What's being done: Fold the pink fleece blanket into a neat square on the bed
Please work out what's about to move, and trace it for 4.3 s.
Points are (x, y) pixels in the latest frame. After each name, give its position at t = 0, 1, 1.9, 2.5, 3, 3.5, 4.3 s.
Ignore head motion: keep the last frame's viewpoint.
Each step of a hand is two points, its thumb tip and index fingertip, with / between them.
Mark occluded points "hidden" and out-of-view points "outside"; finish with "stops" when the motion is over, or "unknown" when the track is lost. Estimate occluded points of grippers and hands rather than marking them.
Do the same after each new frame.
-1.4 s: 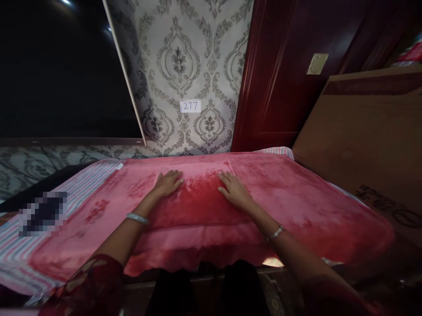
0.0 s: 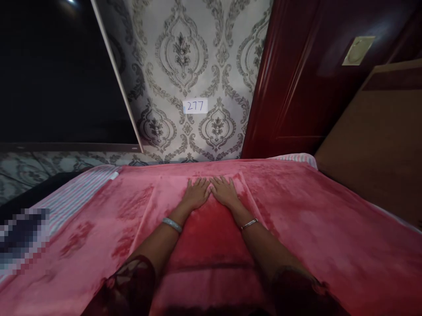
left hand: (210, 191)/(210, 183) (169, 183)/(166, 180) (208, 190)/(211, 185) (229, 221)/(231, 203) (230, 223)/(231, 204) (201, 257)/(205, 228) (203, 260)/(203, 227)
right hand: (211, 188)/(210, 180) (215, 185)/(215, 178) (209, 203)/(207, 191) (222, 189)/(218, 180) (224, 184)/(225, 176) (185, 204)/(180, 193) (184, 185)/(183, 177)

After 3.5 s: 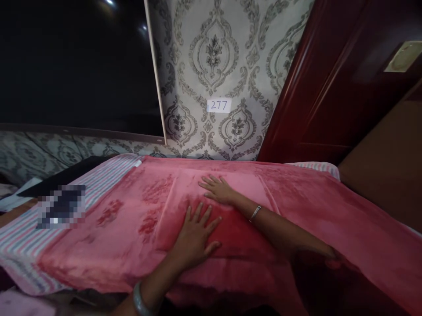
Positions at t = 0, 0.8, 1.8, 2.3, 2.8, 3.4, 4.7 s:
left hand: (216, 243)/(221, 218) (219, 246)/(220, 217) (193, 238)/(195, 216) (196, 233)/(196, 213) (236, 254)/(243, 227) (234, 250)/(243, 226) (276, 267)/(280, 234)
right hand: (202, 195)/(198, 184) (202, 177)/(200, 170) (179, 177)/(178, 173) (204, 203)/(198, 190) (218, 191)/(213, 181) (222, 179)/(220, 171) (240, 177)/(239, 172)

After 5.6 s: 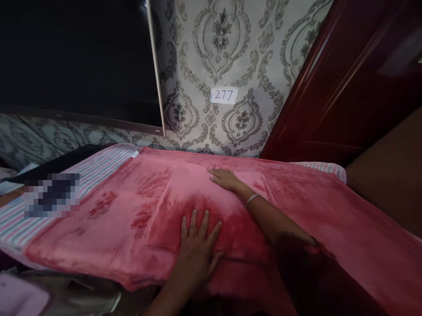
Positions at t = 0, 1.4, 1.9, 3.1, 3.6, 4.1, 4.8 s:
folded pink fleece blanket: (215, 207) (215, 207) (215, 207) (214, 201) (216, 199) (225, 174) (222, 211)
left hand: (216, 247)/(222, 222) (188, 236)/(191, 215) (188, 234)/(190, 213) (177, 167)/(176, 169) (183, 162)/(178, 162) (161, 163)/(161, 158) (161, 207)/(151, 215)
right hand: (209, 178)/(207, 170) (179, 176)/(178, 169) (194, 193)/(191, 179) (268, 186)/(265, 188) (259, 179)/(258, 182) (293, 185)/(287, 184) (278, 247)/(281, 251)

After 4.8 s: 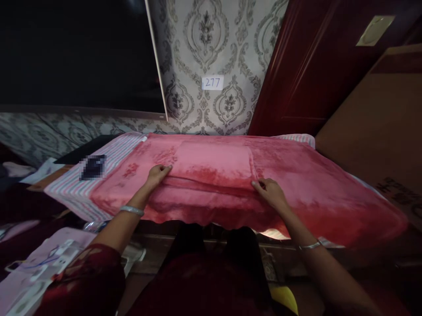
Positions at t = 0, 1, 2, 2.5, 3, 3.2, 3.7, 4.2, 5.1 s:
left hand: (172, 166)/(166, 173) (168, 161)/(165, 164) (174, 171)/(172, 171) (172, 167)/(171, 168) (175, 169)/(165, 175) (174, 171)/(169, 175) (184, 154)/(181, 154) (184, 164)/(189, 158) (202, 174)/(202, 162)
right hand: (251, 182)/(254, 188) (256, 168)/(257, 171) (255, 176)/(257, 169) (248, 182)/(237, 173) (245, 187)/(236, 180) (242, 186)/(237, 181) (227, 171)/(227, 162) (227, 180)/(222, 170) (217, 174)/(217, 164)

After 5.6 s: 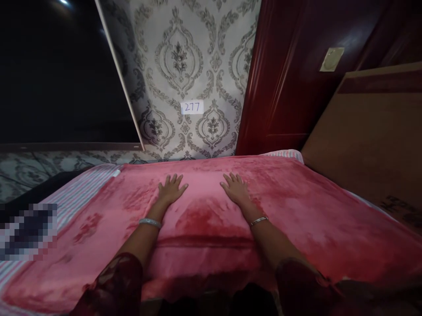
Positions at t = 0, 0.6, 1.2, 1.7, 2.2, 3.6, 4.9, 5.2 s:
folded pink fleece blanket: (202, 204) (202, 204) (202, 204) (202, 204) (200, 205) (198, 217) (200, 210) (200, 210)
left hand: (186, 185)/(182, 176) (190, 199)/(188, 186) (164, 228)/(167, 209) (144, 241)/(156, 218) (141, 237)/(150, 220) (159, 178)/(156, 183) (153, 215)/(148, 201) (151, 222)/(146, 205)
right hand: (222, 183)/(224, 176) (221, 201)/(222, 188) (245, 233)/(241, 212) (260, 242)/(248, 215) (261, 242)/(250, 216) (239, 178)/(235, 180) (252, 211)/(252, 194) (255, 215)/(256, 197)

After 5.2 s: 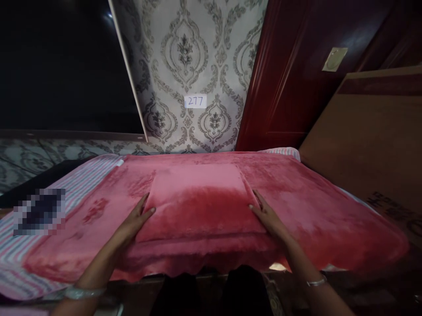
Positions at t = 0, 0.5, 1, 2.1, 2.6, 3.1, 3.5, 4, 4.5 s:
left hand: (154, 206)/(149, 192) (185, 167)/(180, 159) (184, 173)/(179, 168) (209, 232)/(212, 209) (212, 234)/(212, 210) (188, 234)/(191, 214) (188, 232)/(191, 213) (193, 229)/(194, 209) (235, 240)/(240, 216)
right hand: (250, 204)/(252, 189) (220, 166)/(222, 159) (221, 172)/(222, 168) (192, 180)/(190, 172) (193, 177)/(192, 170) (163, 194)/(159, 183) (162, 182)/(161, 174) (200, 185)/(196, 175) (211, 180)/(207, 171)

